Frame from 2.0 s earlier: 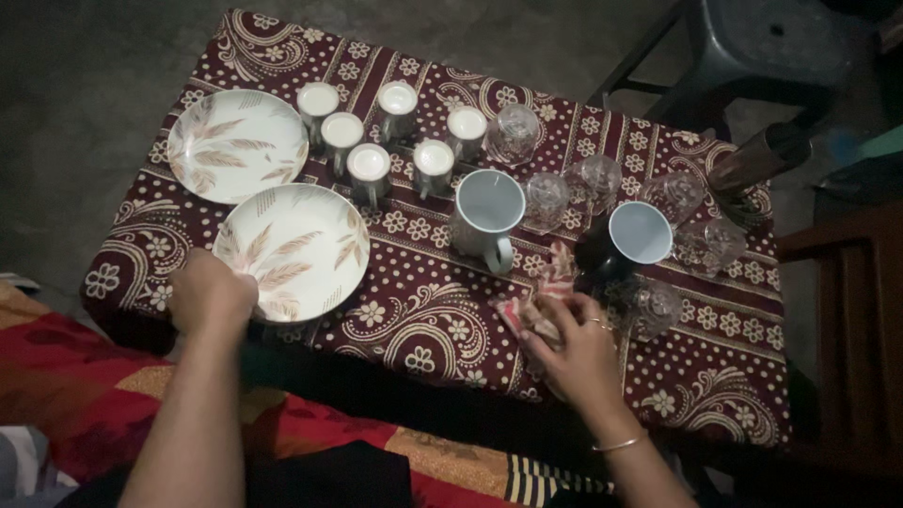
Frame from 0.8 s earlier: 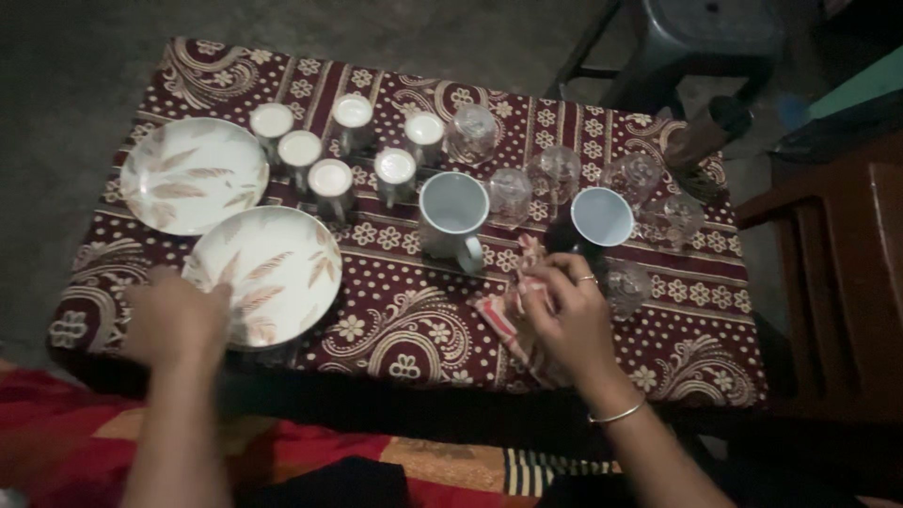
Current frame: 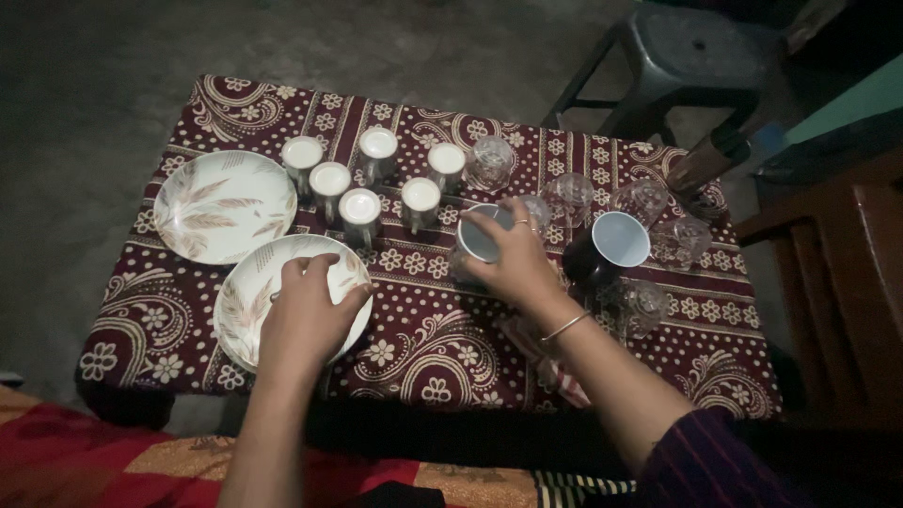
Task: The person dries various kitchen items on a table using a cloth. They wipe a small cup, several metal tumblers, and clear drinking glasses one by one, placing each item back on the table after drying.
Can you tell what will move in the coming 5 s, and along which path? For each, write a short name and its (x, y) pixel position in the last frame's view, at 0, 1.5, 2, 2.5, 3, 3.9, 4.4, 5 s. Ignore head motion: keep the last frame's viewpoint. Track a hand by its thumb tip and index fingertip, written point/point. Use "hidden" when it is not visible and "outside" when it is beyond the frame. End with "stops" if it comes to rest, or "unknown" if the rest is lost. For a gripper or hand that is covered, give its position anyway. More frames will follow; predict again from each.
red and beige striped cloth: (543, 360) (543, 360) (543, 360) (537, 355) (515, 367) (487, 295) (445, 228) (512, 292)
small cup with orange rim: (420, 203) (420, 203) (433, 266) (433, 264) (433, 264) (433, 264) (427, 282) (438, 271)
large white printed mug: (484, 243) (537, 234) stops
left hand: (367, 289)/(328, 259) (382, 287)/(346, 253) (402, 299)/(368, 257) (412, 311)/(382, 267) (386, 323)/(355, 274) (422, 289)/(407, 256) (427, 294)/(414, 265) (444, 293)/(436, 282)
right hand: (465, 264)/(465, 218) (418, 223)/(406, 191) (460, 308)/(442, 265) (542, 343)/(523, 316) (516, 293)/(518, 294) (500, 290)/(480, 255) (440, 293)/(445, 249) (534, 320)/(523, 290)

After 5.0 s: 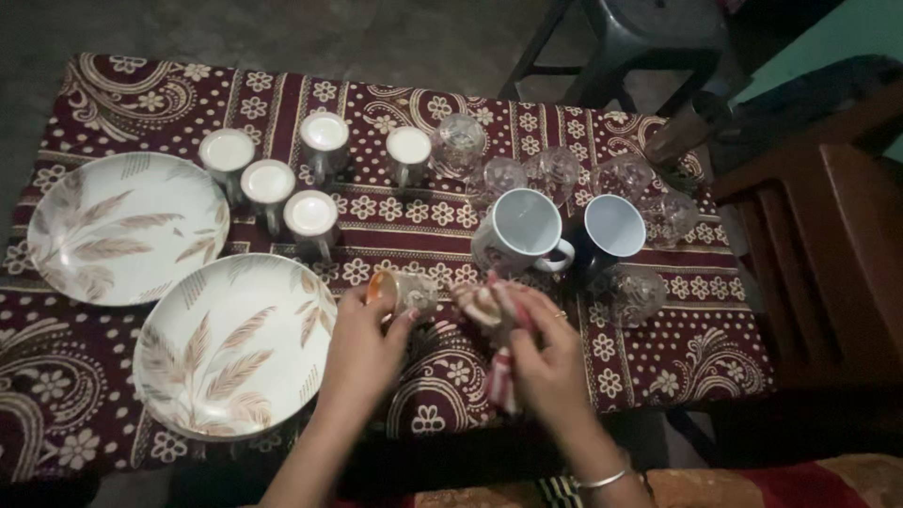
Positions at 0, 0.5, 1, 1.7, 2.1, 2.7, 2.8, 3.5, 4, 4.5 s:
red and beige striped cloth: (497, 332) (530, 329) (557, 358) (500, 399) (481, 406) (499, 401) (512, 366) (274, 306) (272, 319) (395, 353)
small cup with orange rim: (402, 294) (401, 312) (391, 322) (391, 322) (391, 322) (391, 322) (391, 322) hidden hidden (412, 330)
left hand: (411, 313)/(400, 300) (408, 337)/(401, 312) (513, 351)/(462, 268) (487, 349)/(495, 342) (487, 360)/(500, 355) (468, 325)/(466, 290) (437, 311)/(422, 284) (397, 352)/(378, 307) (381, 333)/(370, 313) (447, 327)/(421, 305)
right hand: (514, 333)/(498, 299) (561, 334)/(566, 333) (599, 298)/(548, 289) (569, 337)/(528, 314) (542, 348)/(525, 324) (566, 345)/(542, 330) (558, 328)/(550, 330) (394, 350)/(375, 304) (396, 335)/(379, 303) (447, 342)/(445, 307)

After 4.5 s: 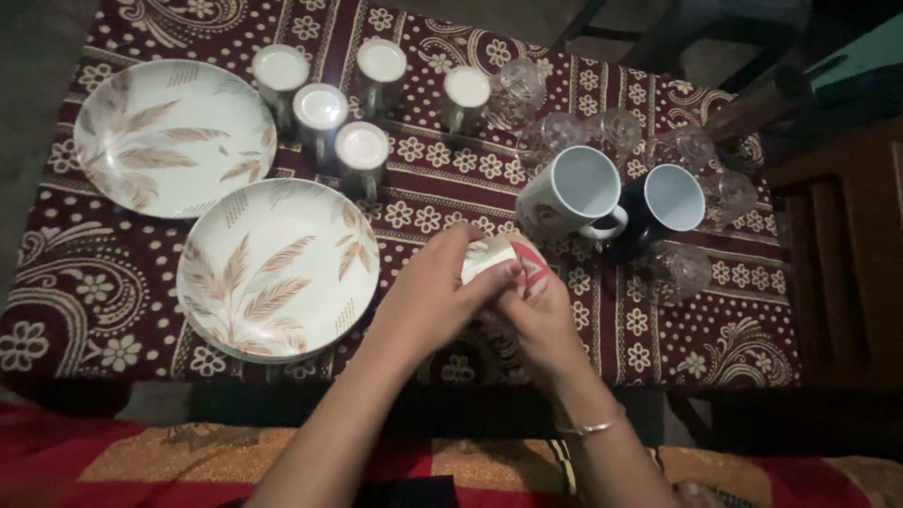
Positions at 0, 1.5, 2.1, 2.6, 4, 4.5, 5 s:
red and beige striped cloth: (525, 268) (518, 310) (518, 290) (503, 307) (489, 181) (510, 203) (508, 223)
small cup with orange rim: (488, 262) (501, 268) (487, 262) (473, 276) (461, 242) hidden hidden
left hand: (510, 269)/(479, 245) (515, 269)/(481, 254) (511, 256)/(471, 247) (496, 249)/(463, 237) (477, 209)/(472, 183) (483, 219)/(504, 204) (481, 213)/(502, 215)
right hand: (498, 287)/(497, 253) (548, 243)/(507, 249) (547, 228)/(495, 237) (520, 246)/(485, 246) (546, 201)/(498, 136) (549, 215)/(527, 165) (552, 206)/(517, 181)

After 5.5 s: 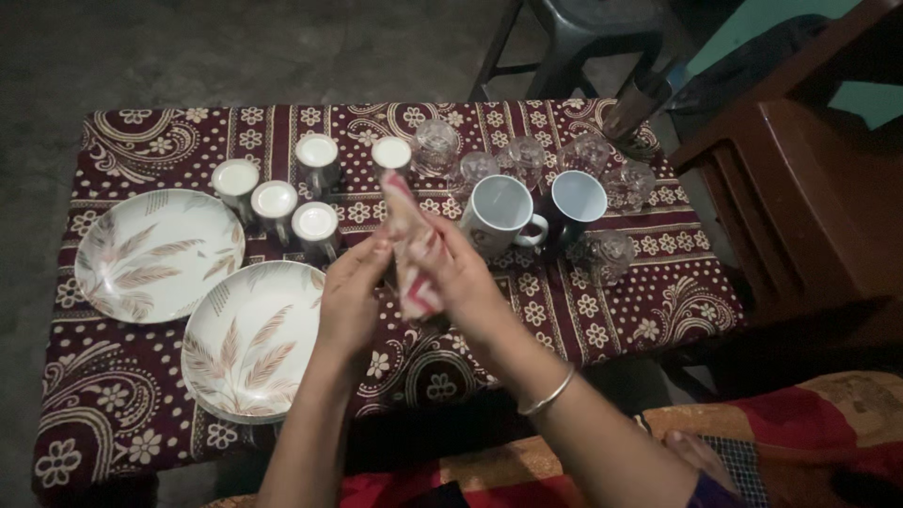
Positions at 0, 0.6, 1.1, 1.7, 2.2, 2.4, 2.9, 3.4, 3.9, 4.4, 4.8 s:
red and beige striped cloth: (409, 247) (425, 292) (440, 250) (369, 269) (427, 298) (410, 292) (441, 301) (439, 296) (421, 306) (427, 283) (439, 281)
small cup with orange rim: hidden (400, 294) (418, 255) (404, 270) (390, 287) (388, 278) (415, 277) (417, 276) (403, 284) (413, 276) (417, 274)
left hand: (382, 245)/(401, 227) (370, 245)/(403, 249) (399, 243)/(414, 245) (352, 256)/(384, 235) (402, 280)/(388, 262) (384, 273)/(392, 272) (415, 288)/(396, 283) (408, 268)/(398, 283) (403, 269)/(394, 258) (396, 254)/(403, 280) (391, 248)/(400, 251)
right hand: (424, 245)/(411, 223) (427, 245)/(391, 255) (451, 252)/(436, 247) (388, 285)/(385, 233) (424, 252)/(399, 275) (407, 260)/(400, 300) (447, 252)/(418, 274) (455, 279)/(432, 261) (429, 293)/(409, 291) (436, 270)/(414, 263) (451, 255)/(426, 247)

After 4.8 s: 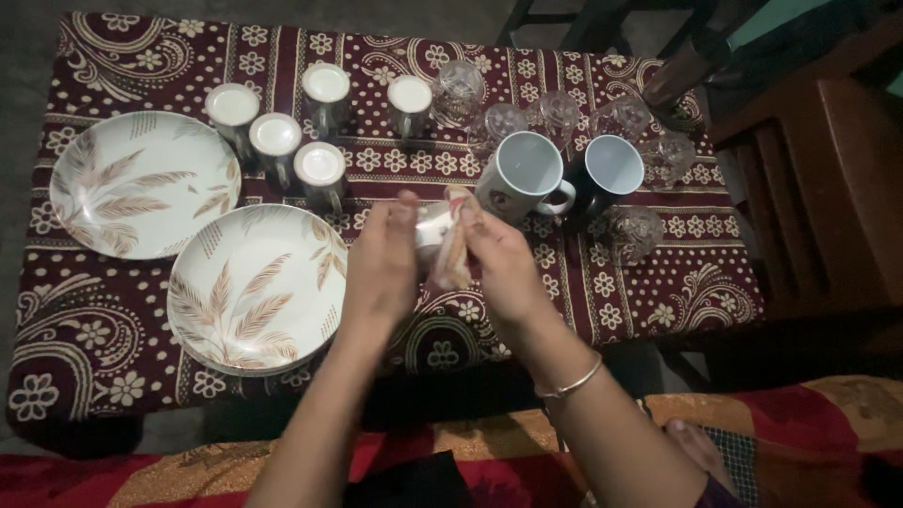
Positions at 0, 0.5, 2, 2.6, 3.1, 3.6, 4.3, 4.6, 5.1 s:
red and beige striped cloth: (454, 243) (516, 177) (436, 250) (470, 240) (447, 202) (473, 228) (465, 209) (447, 215) (440, 232)
small cup with orange rim: (432, 233) (422, 228) (416, 229) (442, 256) (447, 243) (452, 229) (446, 225) (448, 234) (450, 249)
left hand: (406, 201)/(413, 205) (387, 203)/(415, 213) (420, 225)/(426, 218) (425, 226)/(452, 245) (439, 229)/(439, 246) (438, 230)/(451, 242) (444, 231)/(444, 239) (425, 230)/(444, 201) (424, 236)/(438, 215)
right hand: (471, 215)/(442, 203) (553, 185)/(497, 177) (460, 210)/(428, 222) (490, 182)/(453, 196) (472, 197)/(455, 172) (478, 195)/(450, 184) (461, 202)/(448, 186) (466, 206)/(453, 169) (447, 230)/(440, 184)

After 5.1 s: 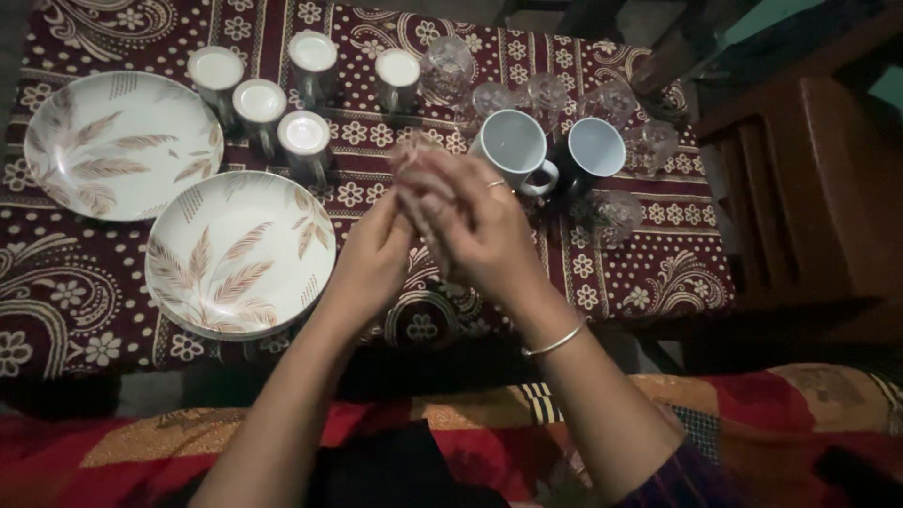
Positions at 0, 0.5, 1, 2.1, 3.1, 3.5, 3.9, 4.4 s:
red and beige striped cloth: (426, 198) (449, 228) (464, 220) (478, 198) (385, 132) (379, 137) (396, 132) (384, 91)
small cup with orange rim: (436, 219) (438, 234) (447, 229) (462, 232) (387, 176) (355, 153) (363, 135) (341, 114)
left hand: (410, 203)/(425, 184) (431, 234)/(442, 230) (437, 234)/(441, 239) (438, 230)/(442, 228) (362, 179)/(372, 179) (355, 170)/(362, 169) (349, 167)/(354, 161) (336, 150)/(339, 143)
right hand: (433, 195)/(428, 150) (459, 187)/(434, 178) (485, 178)/(448, 167) (472, 148)/(419, 166) (397, 158)/(380, 103) (389, 134)/(374, 88) (417, 98)/(381, 90) (425, 72)/(393, 40)

